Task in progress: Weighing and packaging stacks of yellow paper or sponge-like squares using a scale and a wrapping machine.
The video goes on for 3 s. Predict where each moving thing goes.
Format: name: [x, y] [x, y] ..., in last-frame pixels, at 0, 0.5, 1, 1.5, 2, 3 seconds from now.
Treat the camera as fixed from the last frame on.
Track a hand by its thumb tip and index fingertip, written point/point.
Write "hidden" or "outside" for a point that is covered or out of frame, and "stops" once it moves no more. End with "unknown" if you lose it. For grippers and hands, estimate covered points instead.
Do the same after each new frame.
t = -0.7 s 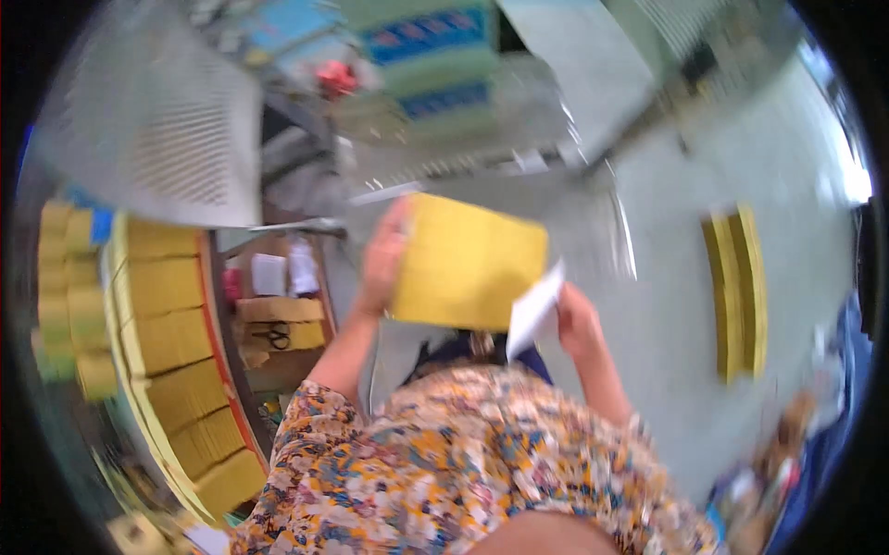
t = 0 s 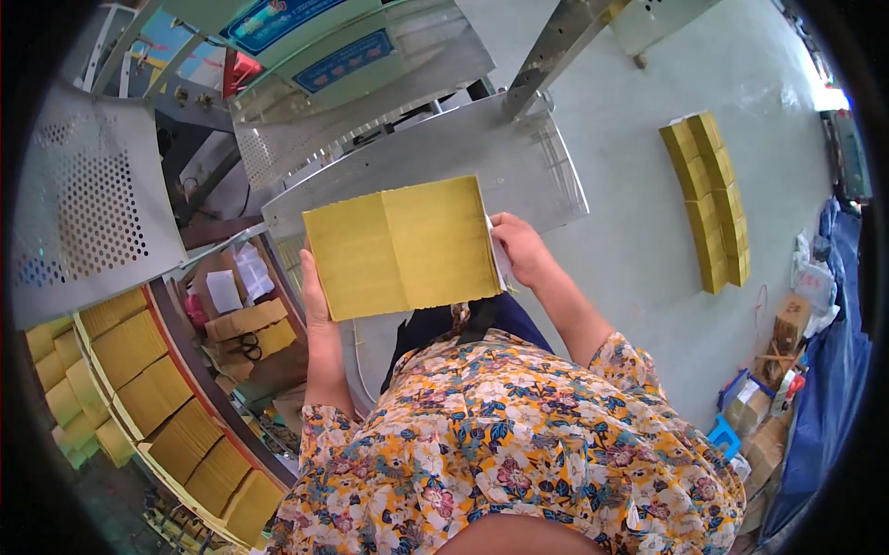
stack of yellow paper: [401, 250] [403, 244] [409, 246] [408, 241] [400, 225] [435, 149]
left hand: [306, 252]/[325, 229] [306, 245]/[330, 227] [314, 244]/[332, 225] [318, 242]/[337, 231] [346, 245]/[341, 220] [417, 215]/[407, 203]
right hand: [489, 233]/[479, 228] [490, 227]/[482, 207] [492, 220]/[485, 207] [493, 215]/[482, 201] [487, 175]/[466, 167] [523, 128]/[517, 114]

